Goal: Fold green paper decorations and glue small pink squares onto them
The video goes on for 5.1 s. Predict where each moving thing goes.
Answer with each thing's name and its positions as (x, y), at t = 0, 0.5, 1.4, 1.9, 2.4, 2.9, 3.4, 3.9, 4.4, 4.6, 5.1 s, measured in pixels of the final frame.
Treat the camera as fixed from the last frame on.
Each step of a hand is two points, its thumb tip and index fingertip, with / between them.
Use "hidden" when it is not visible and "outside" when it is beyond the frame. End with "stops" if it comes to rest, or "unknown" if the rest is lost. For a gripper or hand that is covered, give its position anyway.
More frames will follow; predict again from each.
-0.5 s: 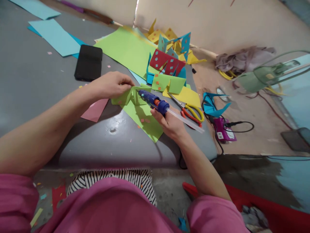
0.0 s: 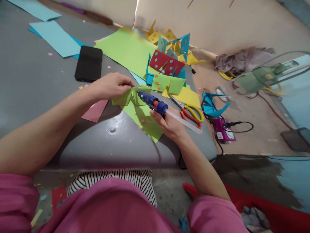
blue hot glue gun: (155, 104) (191, 109) (189, 112) stops
small pink paper square: hidden hidden hidden (150, 124) (142, 96) (139, 92) (137, 93) stops
left hand: (129, 88)/(133, 90) (129, 89)/(133, 91) (129, 88)/(132, 92) (130, 89)/(133, 92) (130, 89)/(134, 91) (130, 90)/(135, 94) (130, 90)/(135, 93) (134, 91)/(134, 93) (136, 95)/(131, 95) stops
right hand: (150, 109)/(153, 113) (184, 116)/(190, 111) (149, 123)/(149, 123) (150, 123)/(152, 124) (144, 96)/(145, 98) (141, 91)/(141, 93) (141, 88)/(139, 89) (148, 100)/(151, 92) (146, 101)/(148, 91) stops

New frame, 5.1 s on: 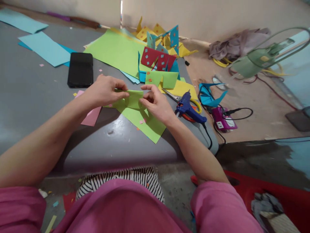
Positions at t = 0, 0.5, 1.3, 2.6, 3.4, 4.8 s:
blue hot glue gun: (186, 106) (186, 106) (186, 105) (148, 114) stops
left hand: (129, 94)/(126, 96) (130, 95)/(130, 88) (128, 98)/(125, 95) (127, 97)/(123, 98) stops
right hand: (141, 100)/(140, 90) (155, 99)/(153, 97) (182, 115)/(191, 101) (142, 122)/(150, 122) stops

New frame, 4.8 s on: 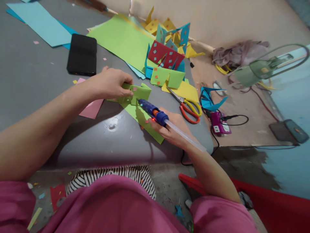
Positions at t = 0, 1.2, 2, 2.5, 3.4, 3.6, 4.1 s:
blue hot glue gun: (155, 113) (185, 107) (196, 111) stops
small pink paper square: (150, 120) (150, 120) (151, 121) (151, 121) (146, 107) (141, 102) (137, 99)
right hand: (147, 119)/(153, 121) (175, 116)/(182, 112) (153, 119)/(151, 120) (149, 121)/(153, 123) (146, 108)/(147, 107) (144, 102)/(141, 102) (141, 99)/(139, 100)

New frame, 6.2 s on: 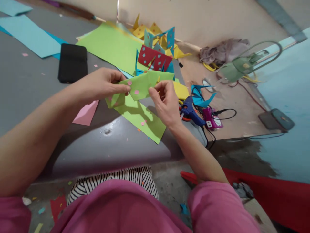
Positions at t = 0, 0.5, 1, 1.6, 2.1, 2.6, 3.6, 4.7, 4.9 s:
blue hot glue gun: (188, 109) (187, 108) (193, 105) (154, 115) stops
folded green paper glasses: (130, 89) (124, 98) stops
left hand: (133, 88)/(129, 92) (126, 89)/(125, 87) (126, 95)/(120, 95) stops
right hand: (151, 87)/(153, 90) (184, 115)/(186, 110) (183, 117)/(182, 107) (150, 123)/(152, 124) (148, 122)/(148, 123) (148, 122)/(150, 124) (149, 121)/(152, 124) (149, 121)/(152, 124) (149, 122)/(149, 124)

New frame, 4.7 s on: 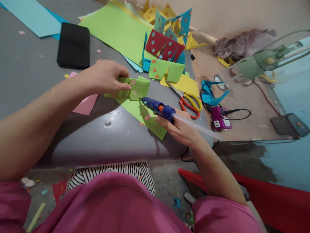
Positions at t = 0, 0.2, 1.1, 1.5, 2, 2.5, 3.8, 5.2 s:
blue hot glue gun: (159, 109) (159, 109) (158, 108) (189, 103) (190, 105) (193, 107) stops
small pink paper square: (150, 116) (150, 116) (150, 116) (150, 116) (150, 116) (149, 117) (141, 98) (144, 96)
left hand: (132, 86)/(125, 86) (132, 86)/(125, 86) (132, 87)/(125, 86) (130, 86)/(124, 86) (129, 87)/(123, 84) (130, 87)/(123, 86) (131, 87)/(123, 89) (133, 76)/(127, 83)
right hand: (154, 116)/(157, 119) (154, 116)/(153, 119) (153, 115)/(151, 119) (180, 111)/(184, 106) (184, 112)/(183, 107) (150, 115)/(149, 116) (143, 94)/(141, 98) (158, 94)/(159, 98)

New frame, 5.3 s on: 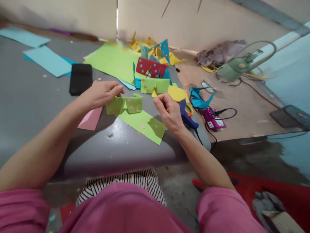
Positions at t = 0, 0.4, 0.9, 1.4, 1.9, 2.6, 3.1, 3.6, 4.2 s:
folded green paper glasses: (124, 105) (124, 105) (124, 107) (118, 48) (122, 57) stops
green paper strip: (143, 124) (143, 124) (143, 124) (143, 124) (143, 124) (143, 124) (140, 120) (138, 112) (132, 103)
left hand: (122, 87)/(122, 96) (119, 91)/(117, 96) (124, 99)/(119, 102) (115, 34)/(113, 39) (120, 23)/(120, 29) (66, 102)/(61, 111) (84, 101)/(81, 101) (77, 95)/(74, 97) (78, 98)/(75, 99)
right hand: (153, 99)/(157, 107) (164, 91)/(161, 94) (169, 96)/(164, 96) (165, 102)/(162, 99) (163, 98)/(159, 103) (161, 96)/(161, 108) (148, 124)/(151, 118) (143, 117)/(146, 107) (138, 100)/(137, 97)

